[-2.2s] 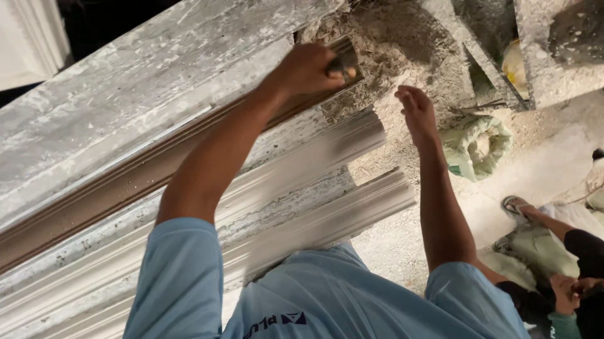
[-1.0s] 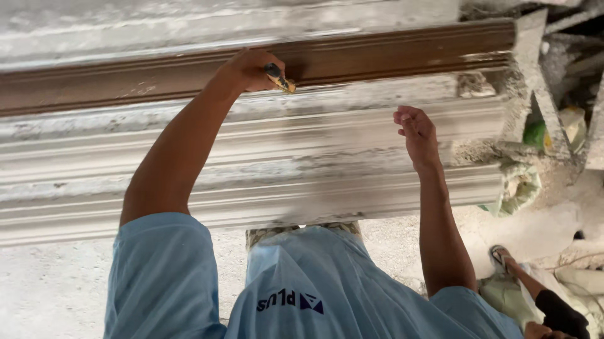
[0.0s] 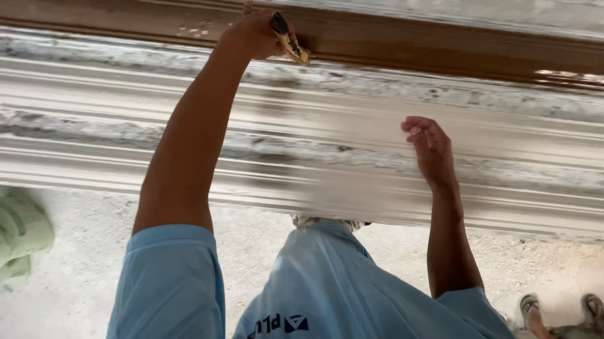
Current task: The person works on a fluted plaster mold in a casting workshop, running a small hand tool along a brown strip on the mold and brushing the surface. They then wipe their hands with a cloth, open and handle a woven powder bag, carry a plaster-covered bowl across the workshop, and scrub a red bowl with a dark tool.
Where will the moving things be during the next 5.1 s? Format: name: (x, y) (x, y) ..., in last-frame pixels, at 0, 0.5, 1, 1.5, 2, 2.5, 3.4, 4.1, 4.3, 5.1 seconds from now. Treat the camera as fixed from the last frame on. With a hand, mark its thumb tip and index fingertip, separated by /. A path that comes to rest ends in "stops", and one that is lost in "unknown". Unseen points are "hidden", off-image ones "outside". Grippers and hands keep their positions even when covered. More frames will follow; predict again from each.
paintbrush with yellow and black handle: (291, 41) (159, 34) (26, 24) outside outside outside (299, 13) (518, 47) (560, 52) outside
left hand: (287, 55)/(291, 45) (155, 44)/(162, 34) (29, 33)/(34, 20) outside outside outside (315, 17)/(309, 3) (530, 53)/(522, 44) (572, 58)/(563, 52) outside
right hand: (415, 126)/(408, 120) (282, 97)/(282, 91) (121, 102)/(129, 98) (96, 99)/(109, 98) (112, 108)/(124, 105) (143, 119)/(151, 114) (412, 201)/(411, 191) outside/(601, 195) outside outside

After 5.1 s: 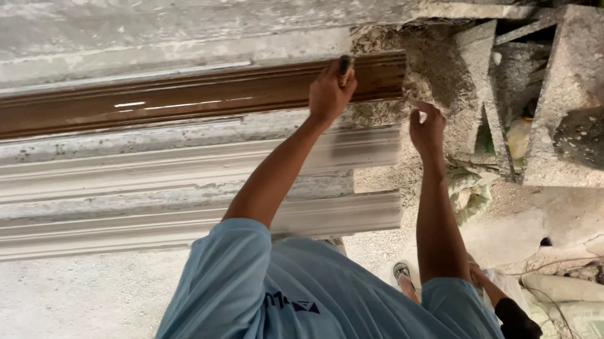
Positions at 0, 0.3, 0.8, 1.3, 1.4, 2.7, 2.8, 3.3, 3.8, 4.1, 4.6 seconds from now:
paintbrush with yellow and black handle: (346, 72) (400, 69) (408, 40) (282, 55) (257, 56) outside outside outside outside outside outside
left hand: (353, 70)/(347, 63) (409, 68)/(402, 63) (416, 50)/(405, 60) (285, 62)/(281, 54) (259, 64)/(254, 57) outside outside outside outside outside outside
right hand: (415, 104)/(414, 97) (414, 108)/(413, 100) (441, 144)/(441, 136) (386, 141)/(387, 132) (373, 145)/(373, 136) outside outside outside outside outside outside

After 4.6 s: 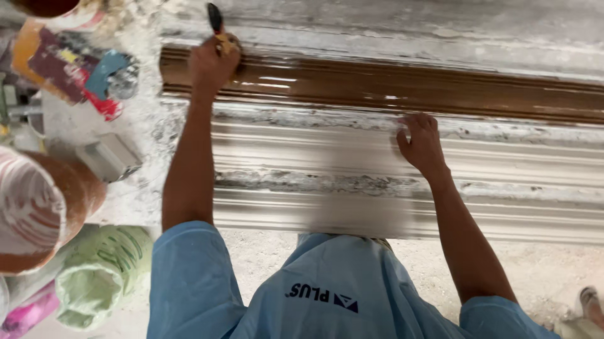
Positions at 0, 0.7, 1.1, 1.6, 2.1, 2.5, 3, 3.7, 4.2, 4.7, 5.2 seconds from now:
paintbrush with yellow and black handle: (222, 36) (490, 56) (602, 71) outside outside outside outside outside (570, 93) (445, 81) (273, 78)
left hand: (238, 45)/(229, 36) (493, 62)/(472, 50) (598, 75)/(581, 63) outside outside outside outside outside (565, 92)/(553, 79) (440, 84)/(426, 80) (278, 70)/(259, 77)
right hand: (399, 129)/(399, 117) (573, 219)/(572, 209) outside outside outside outside outside outside outside (505, 166)/(497, 160) (407, 140)/(399, 136)

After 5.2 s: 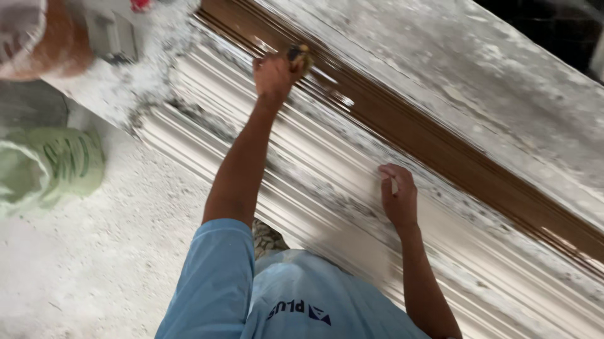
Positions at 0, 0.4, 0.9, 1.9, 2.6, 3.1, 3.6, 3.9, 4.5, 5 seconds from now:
paintbrush with yellow and black handle: (299, 58) outside outside outside outside hidden hidden hidden hidden hidden
plaster-coated orange bucket: (40, 38) (40, 38) (40, 38) (40, 38) (40, 38) (40, 38) (27, 14) (79, 32) (84, 35) (84, 35)
left hand: (307, 57)/(288, 55) outside outside outside outside (137, 126)/(143, 114) outside (6, 57)/(19, 53) (48, 172)/(51, 171) (19, 228)/(27, 230)
right hand: (387, 174)/(382, 168) (318, 139)/(318, 132) (299, 117)/(301, 111) (287, 111)/(290, 107) (260, 107)/(263, 101) (247, 158)/(249, 150) (193, 138)/(198, 130) (136, 124)/(142, 118) (76, 143)/(83, 137) (70, 196)/(79, 190)

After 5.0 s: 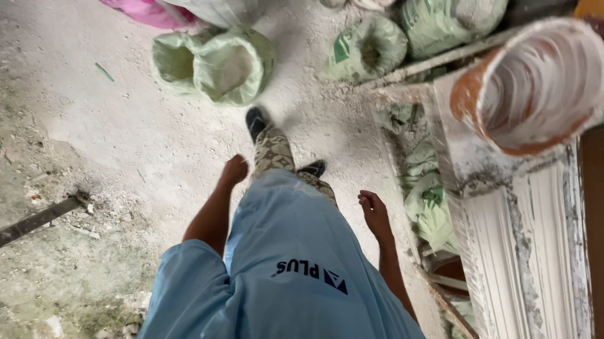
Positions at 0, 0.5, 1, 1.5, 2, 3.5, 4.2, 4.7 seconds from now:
pale green woven powder sack: (176, 62) (176, 62) (178, 58) (136, 52) (135, 106) (307, 142) (253, 87) (210, 75)
left hand: (249, 155)/(246, 156) (188, 83)/(187, 84) (159, 67)/(160, 70) (122, 90)/(130, 90) (110, 65)/(152, 73) (312, 157)/(312, 140) (176, 101)/(159, 92) (142, 93)/(145, 92)
right hand: (358, 189)/(357, 182) (261, 110)/(259, 106) (240, 118)/(240, 119) (153, 116)/(135, 80) (195, 141)/(159, 145) (336, 150)/(321, 132) (243, 87)/(237, 64) (244, 41)/(262, 19)

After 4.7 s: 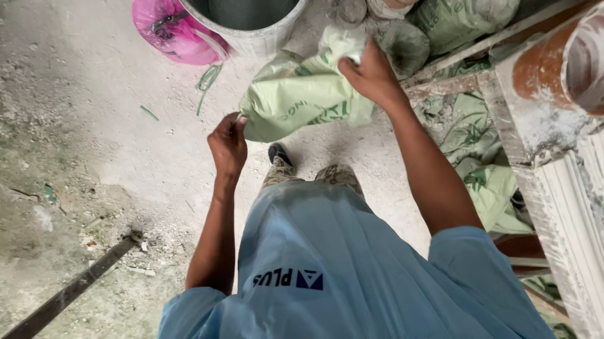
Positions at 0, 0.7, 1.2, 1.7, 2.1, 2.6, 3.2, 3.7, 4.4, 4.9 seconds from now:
pale green woven powder sack: (304, 89) (246, 82) (242, 80) (249, 89) (257, 97) (281, 85) (290, 64) (287, 60) (294, 53) (299, 52)
left hand: (243, 116)/(242, 115) (222, 105)/(220, 97) (176, 111)/(206, 86) (184, 67)/(181, 66) (212, 79)/(206, 75) (235, 74)/(228, 65) (246, 77)/(238, 72) (246, 81)/(242, 79) (256, 78)/(247, 74) (253, 76)/(251, 85)
right hand: (336, 55)/(352, 33) (236, 114)/(232, 89) (232, 117)/(231, 99) (289, 121)/(274, 98) (294, 134)/(281, 126) (305, 120)/(309, 105) (300, 31)/(294, 26) (307, 25)/(295, 0) (312, 17)/(304, 5) (320, 9)/outside

